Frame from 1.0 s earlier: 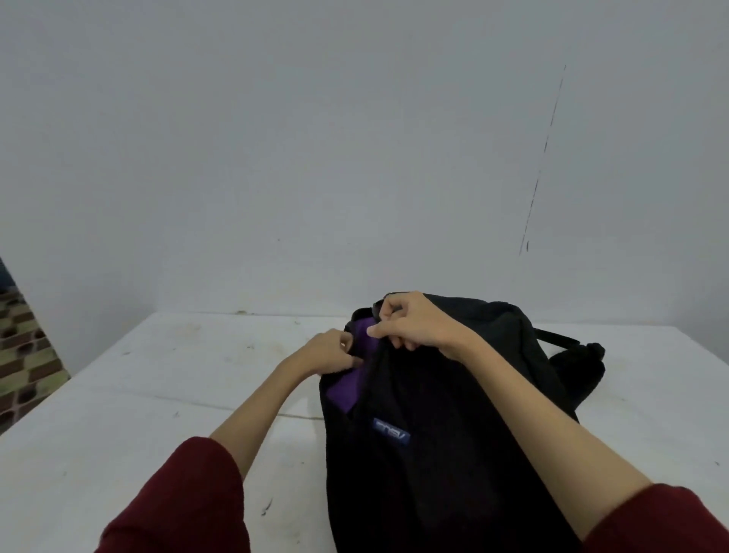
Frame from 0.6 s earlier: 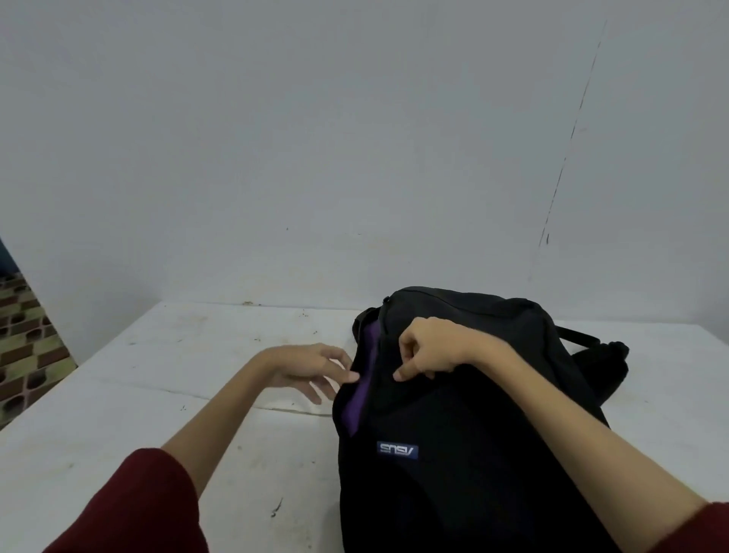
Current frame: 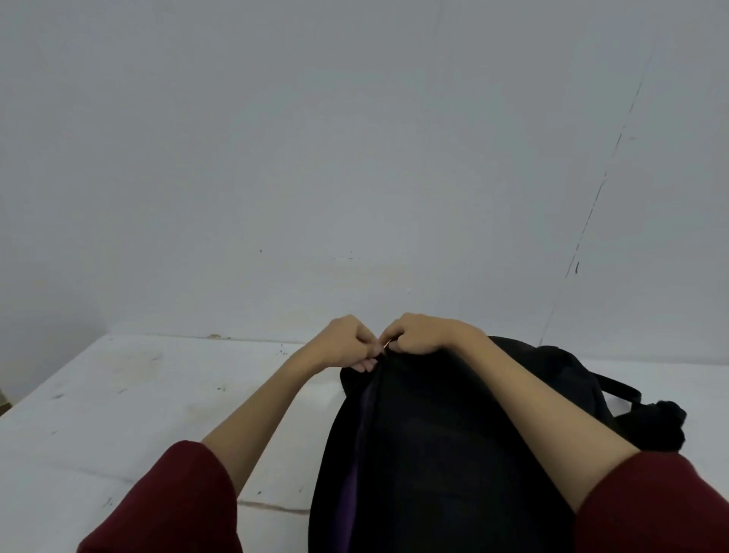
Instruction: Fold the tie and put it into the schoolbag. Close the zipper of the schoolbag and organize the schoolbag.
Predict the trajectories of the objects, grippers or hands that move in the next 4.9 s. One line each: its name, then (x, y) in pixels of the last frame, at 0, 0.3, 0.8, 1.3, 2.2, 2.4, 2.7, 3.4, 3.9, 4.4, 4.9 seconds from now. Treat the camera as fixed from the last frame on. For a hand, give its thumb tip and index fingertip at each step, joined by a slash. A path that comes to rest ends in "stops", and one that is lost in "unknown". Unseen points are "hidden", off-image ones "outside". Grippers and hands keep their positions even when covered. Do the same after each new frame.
black ASUS backpack: (467, 479) (461, 476) (485, 505) outside outside outside outside (499, 283) (485, 308) (477, 323) (491, 291)
left hand: (375, 348)/(380, 356) (365, 340)/(368, 351) (356, 390)/(345, 394) outside outside outside unknown
right hand: (393, 345)/(375, 349) (386, 345)/(380, 347) (407, 328)/(391, 330) (389, 383)/(363, 386) outside outside unknown

